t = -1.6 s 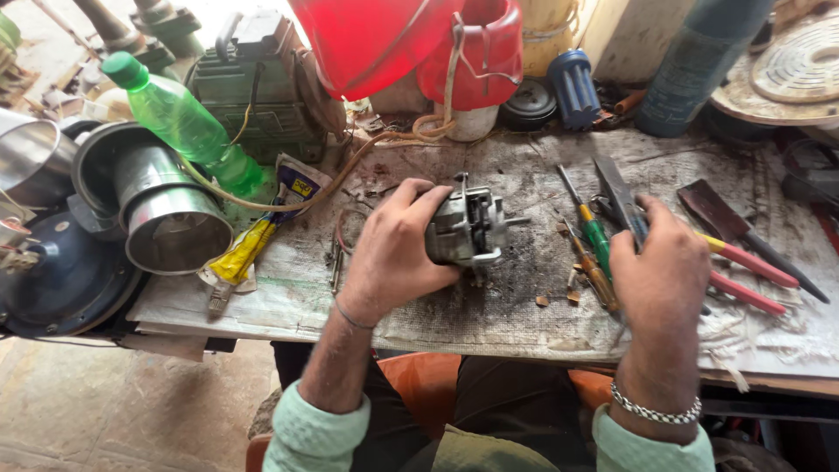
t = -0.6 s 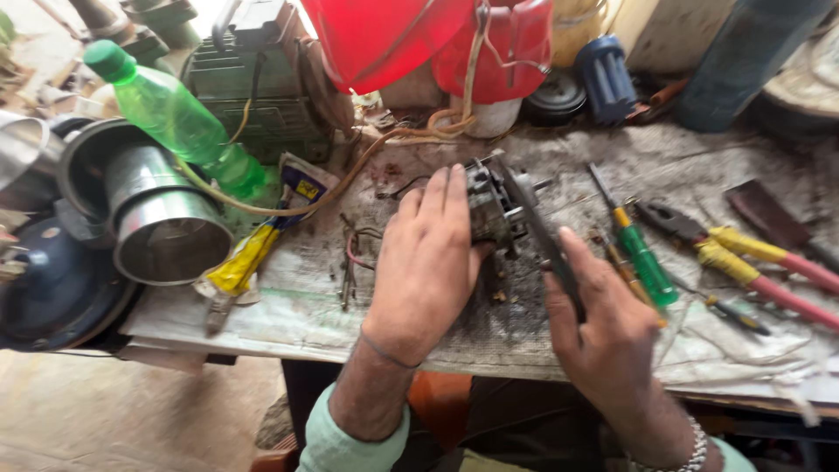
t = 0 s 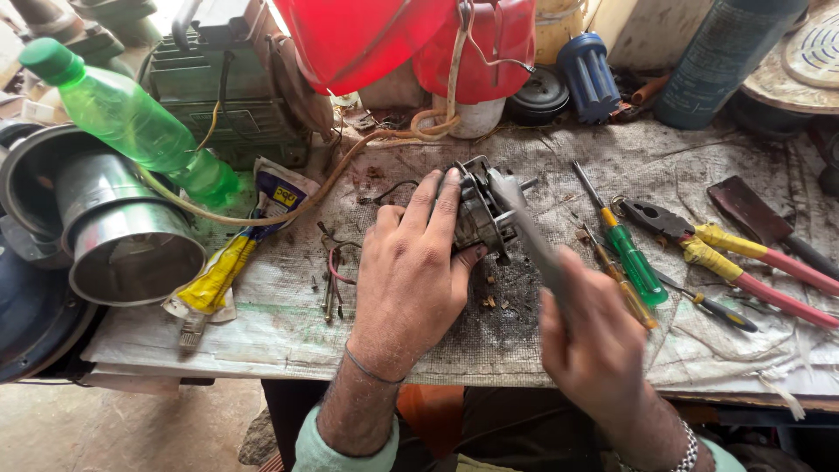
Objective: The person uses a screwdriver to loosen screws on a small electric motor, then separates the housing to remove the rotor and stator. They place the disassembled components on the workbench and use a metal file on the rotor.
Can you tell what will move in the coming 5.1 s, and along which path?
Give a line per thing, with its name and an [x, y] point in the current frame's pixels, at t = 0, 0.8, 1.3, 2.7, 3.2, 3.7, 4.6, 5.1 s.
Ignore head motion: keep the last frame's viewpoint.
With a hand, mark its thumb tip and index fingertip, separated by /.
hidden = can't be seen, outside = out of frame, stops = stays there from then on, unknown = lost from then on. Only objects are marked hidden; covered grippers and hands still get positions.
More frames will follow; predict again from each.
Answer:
flat metal file: [540, 252] [514, 233] [649, 218] [621, 264] stops
round cast metal motor end housing: [496, 205] [493, 200] [504, 250] [491, 254] stops
stator with coils and wires: [461, 218] [460, 215] [458, 255] [442, 254] stops
left hand: [474, 254]/[448, 171] [472, 251]/[440, 169] [445, 288]/[459, 207] [451, 299]/[448, 201] [450, 301]/[446, 200] [447, 302]/[461, 198] [456, 301]/[468, 199] [464, 309]/[472, 196]
right hand: [549, 296]/[570, 252] [535, 284]/[547, 227] [646, 246]/[682, 205] [517, 297]/[514, 207] [510, 292]/[516, 206] [500, 296]/[508, 214] stops

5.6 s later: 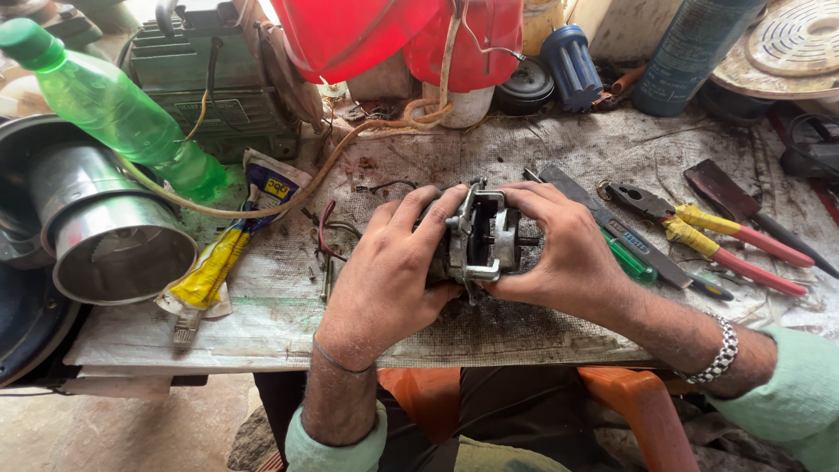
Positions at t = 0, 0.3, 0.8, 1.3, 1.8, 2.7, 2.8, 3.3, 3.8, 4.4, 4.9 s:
round cast metal motor end housing: [486, 236] [488, 238] [493, 241] [492, 242] [494, 248] [493, 252] [492, 252] [504, 249] [566, 237] [606, 176] [606, 176]
left hand: [454, 294]/[460, 184] [453, 294]/[463, 184] [455, 294]/[457, 191] [455, 297]/[459, 191] [456, 301]/[462, 197] [447, 306]/[474, 199] [446, 304]/[473, 198] [446, 298]/[466, 189] [446, 300]/[457, 192] [460, 297]/[473, 197] [462, 300]/[475, 202]
right hand: [490, 284]/[496, 194] [490, 284]/[496, 201] [508, 280]/[507, 202] [506, 280]/[509, 206] [547, 268]/[498, 225] [539, 273]/[486, 234] [541, 268]/[491, 225] [540, 262]/[500, 229] [611, 248]/[561, 211] [573, 219]/[600, 185] [579, 353]/[591, 331]

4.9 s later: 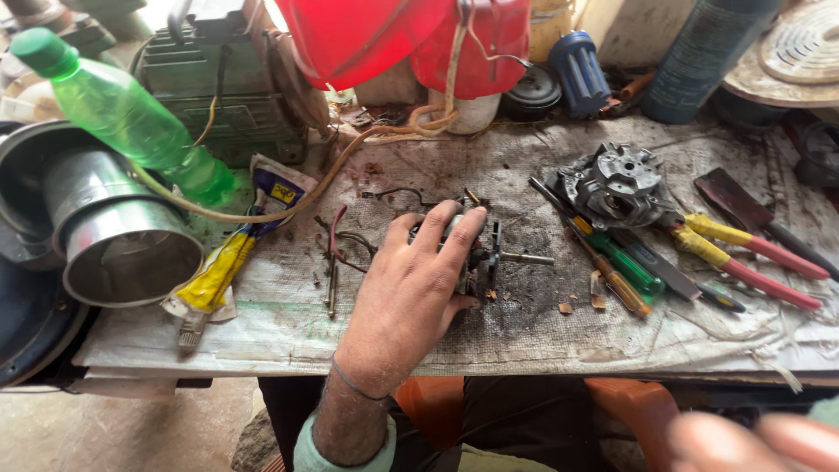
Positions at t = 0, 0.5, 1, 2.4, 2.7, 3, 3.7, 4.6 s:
right hand: [585, 362]/[598, 340] [608, 329]/[606, 283] [599, 333]/[608, 298] [522, 272]/[524, 250] [518, 274]/[523, 241] [518, 273]/[520, 249] [518, 276]/[518, 242] [497, 301]/[509, 223]

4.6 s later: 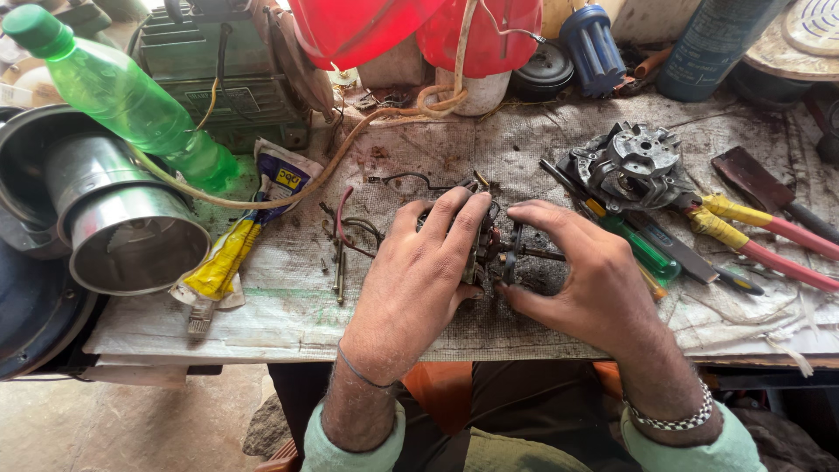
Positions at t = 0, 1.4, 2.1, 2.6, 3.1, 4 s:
rotor with shaft and black fan: [496, 248] [595, 216] [554, 220] [550, 224] [532, 225] [539, 264]
stator with coils and wires: [458, 237] [460, 233] [458, 232] [454, 246] [423, 241] [416, 245]
left hand: [471, 297]/[483, 190] [469, 286]/[455, 175] [468, 284]/[451, 172] [439, 279]/[454, 197] [397, 279]/[406, 190] [382, 279]/[399, 197]
right hand: [506, 286]/[519, 208] [608, 278]/[653, 187] [554, 268]/[597, 209] [560, 278]/[603, 203] [567, 297]/[571, 226] [592, 319]/[585, 303]

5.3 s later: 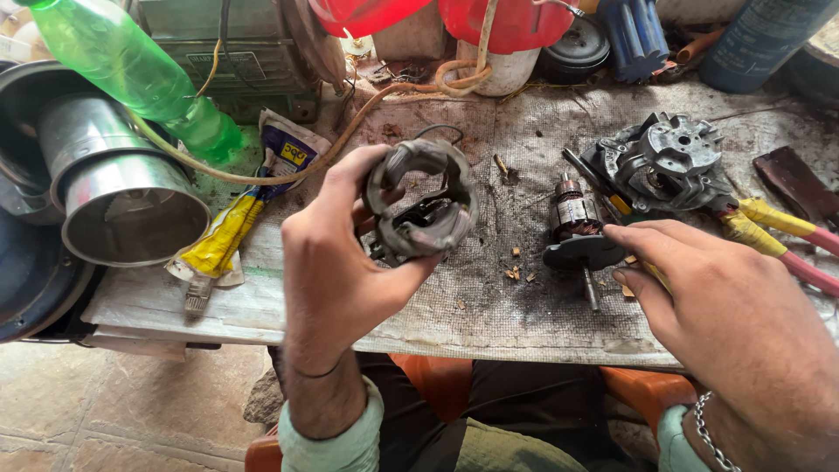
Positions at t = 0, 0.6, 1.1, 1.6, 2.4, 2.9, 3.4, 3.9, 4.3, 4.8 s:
stator with coils and wires: [421, 199] [359, 159] [370, 153] [373, 149] [375, 145] [406, 164] [374, 153] [383, 152] [387, 152] [391, 150]
metal motor bracket with brush holders: [383, 246] [383, 246] [383, 246] [436, 246] [540, 300] [584, 282] [570, 270] [562, 262] [561, 256] [558, 253]
left hand: [439, 238]/[386, 145] [383, 208]/[325, 134] [319, 224]/[341, 148] [330, 207]/[356, 145] [350, 196]/[345, 130] [402, 219]/[374, 140] [301, 196]/[352, 165] [306, 194]/[361, 180] [317, 190]/[366, 180] [321, 188]/[370, 188]
right hand: [631, 277]/[617, 232] [623, 281]/[616, 233] [491, 315]/[473, 250] [467, 302]/[465, 266] [572, 260]/[554, 237] [618, 239]/[610, 215] [620, 223]/[626, 192] [609, 213]/[627, 185] stops

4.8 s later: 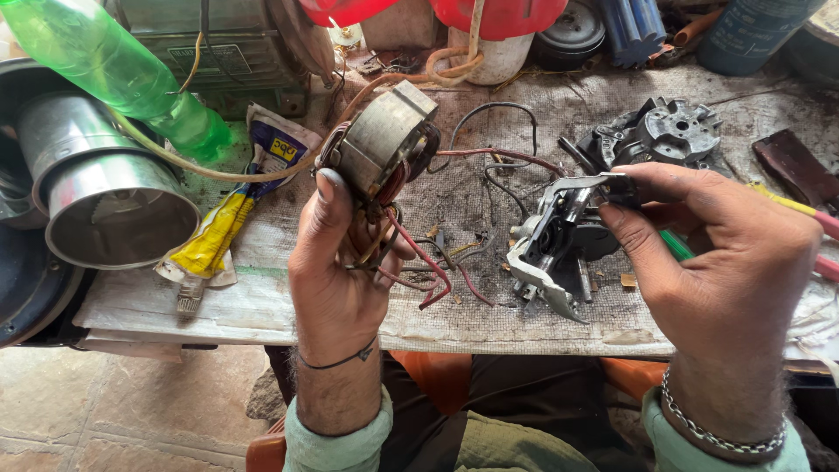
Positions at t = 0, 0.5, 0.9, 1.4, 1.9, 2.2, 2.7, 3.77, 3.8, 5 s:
stator with coils and wires: [383, 143] [379, 132] [397, 142] [403, 144] [410, 152] [416, 156] [419, 157] [406, 159] [406, 159] [417, 190]
metal motor bracket with brush holders: [554, 245] [549, 246] [514, 260] [494, 258] [494, 256] [498, 250] [498, 250] [498, 250] [498, 250] [500, 241]
left hand: [313, 184]/[363, 183] [313, 174]/[388, 162] [365, 184]/[383, 132] [391, 187]/[372, 125] [418, 194]/[378, 124] [428, 200]/[384, 125] [431, 200]/[389, 126] [446, 195]/[367, 119] [449, 197]/[367, 119] [448, 217]/[368, 153]
right hand: [607, 205]/[628, 169] [603, 204]/[615, 173] [559, 224]/[555, 198] [536, 228]/[534, 206] [533, 237]/[533, 199] [521, 254]/[524, 235] [481, 341]/[451, 305] [557, 286]/[548, 237] [556, 287]/[546, 236] [526, 298]/[519, 239]

